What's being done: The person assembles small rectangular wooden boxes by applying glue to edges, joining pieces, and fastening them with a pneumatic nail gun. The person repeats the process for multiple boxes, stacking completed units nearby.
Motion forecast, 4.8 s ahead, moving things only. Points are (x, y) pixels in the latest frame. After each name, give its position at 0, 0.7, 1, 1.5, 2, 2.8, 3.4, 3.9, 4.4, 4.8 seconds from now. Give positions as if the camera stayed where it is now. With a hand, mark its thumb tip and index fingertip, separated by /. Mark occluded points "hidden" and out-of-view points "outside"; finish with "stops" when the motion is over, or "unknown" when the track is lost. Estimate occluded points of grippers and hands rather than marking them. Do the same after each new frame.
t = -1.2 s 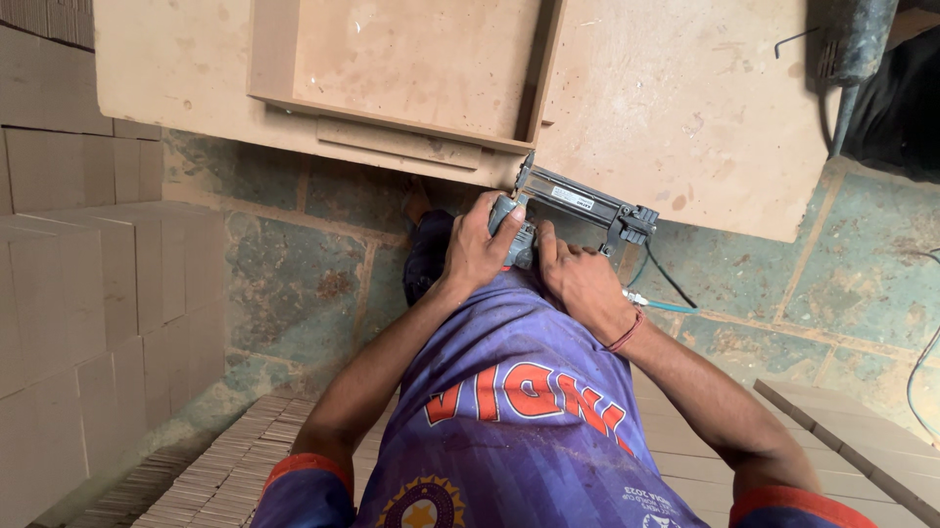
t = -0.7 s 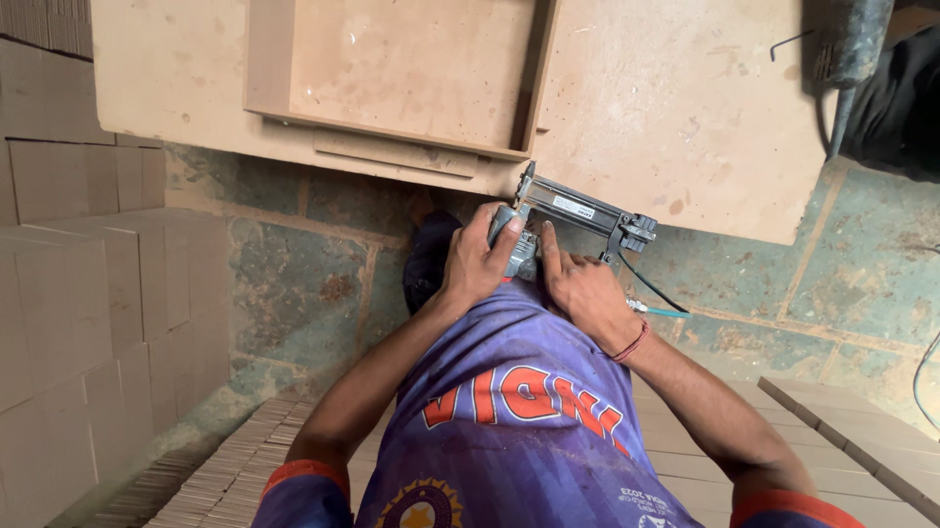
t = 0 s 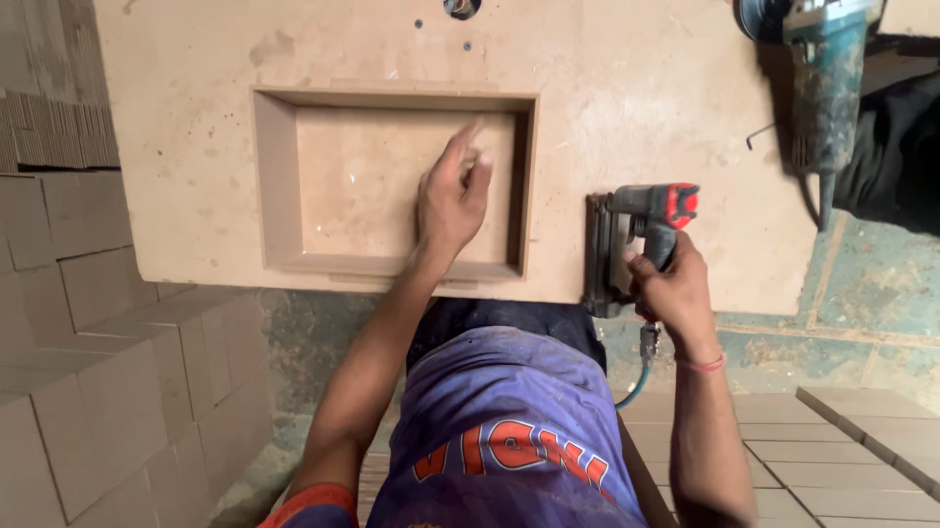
grey and red pneumatic nail gun: (640, 235) (584, 158) (587, 154) (584, 165) (579, 171) (594, 167) (597, 172) (613, 141) (609, 60) (599, 52)
rectangular wooden box frame: (397, 185) (391, 195) (383, 203) (387, 200) (384, 200) (395, 196) (399, 195) (393, 197) (418, 206) (421, 201)
left hand: (484, 155)/(476, 124) (523, 99)/(520, 94) (514, 126)/(510, 111) (514, 126)/(511, 106) (512, 128)/(511, 107) (526, 128)/(518, 100) (528, 127)/(507, 93) (534, 128)/(507, 95) (563, 151)/(516, 104) (565, 146)/(523, 104)
right hand: (632, 259)/(647, 245) (586, 172)/(582, 163) (589, 172)/(589, 159) (586, 182)/(583, 167) (582, 191)/(581, 176) (592, 189)/(590, 171) (596, 198)/(593, 176) (623, 163)/(616, 152) (619, 57)/(606, 56) (609, 55)/(608, 58)

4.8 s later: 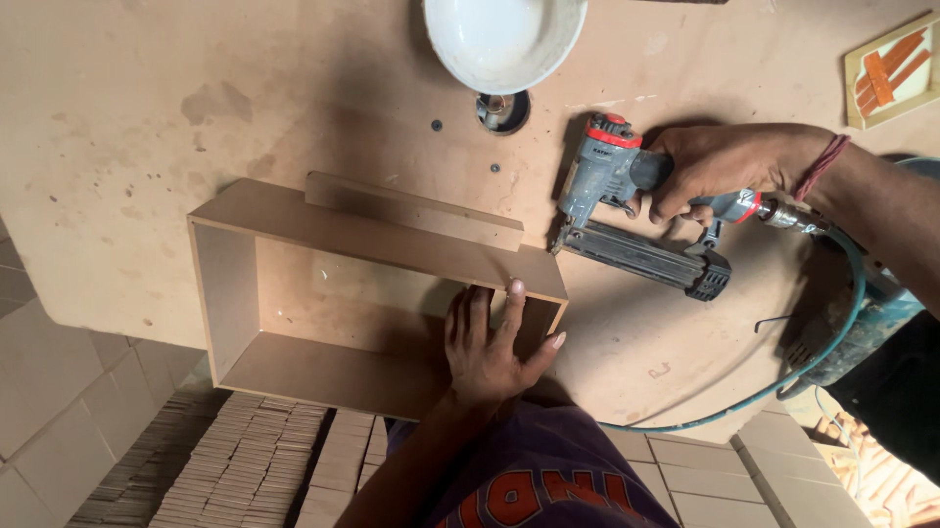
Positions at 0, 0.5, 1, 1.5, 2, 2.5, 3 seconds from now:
grey and red pneumatic nail gun: (640, 201) (648, 210) (658, 215) (669, 228) (680, 223) (658, 287) (670, 273)
rectangular wooden box frame: (373, 308) (375, 307) (379, 308) (379, 307) (385, 322) (361, 350) (315, 338)
left hand: (556, 338)/(519, 282) (558, 339)/(520, 284) (561, 340)/(521, 283) (561, 338)/(521, 281) (558, 349)/(514, 287) (220, 281)/(135, 212) (221, 252)/(193, 193)
right hand: (650, 220)/(649, 209) (663, 233)/(662, 222) (672, 242)/(664, 226) (689, 257)/(677, 248) (709, 266)/(723, 252) (650, 328)/(679, 305) (651, 316)/(666, 330)

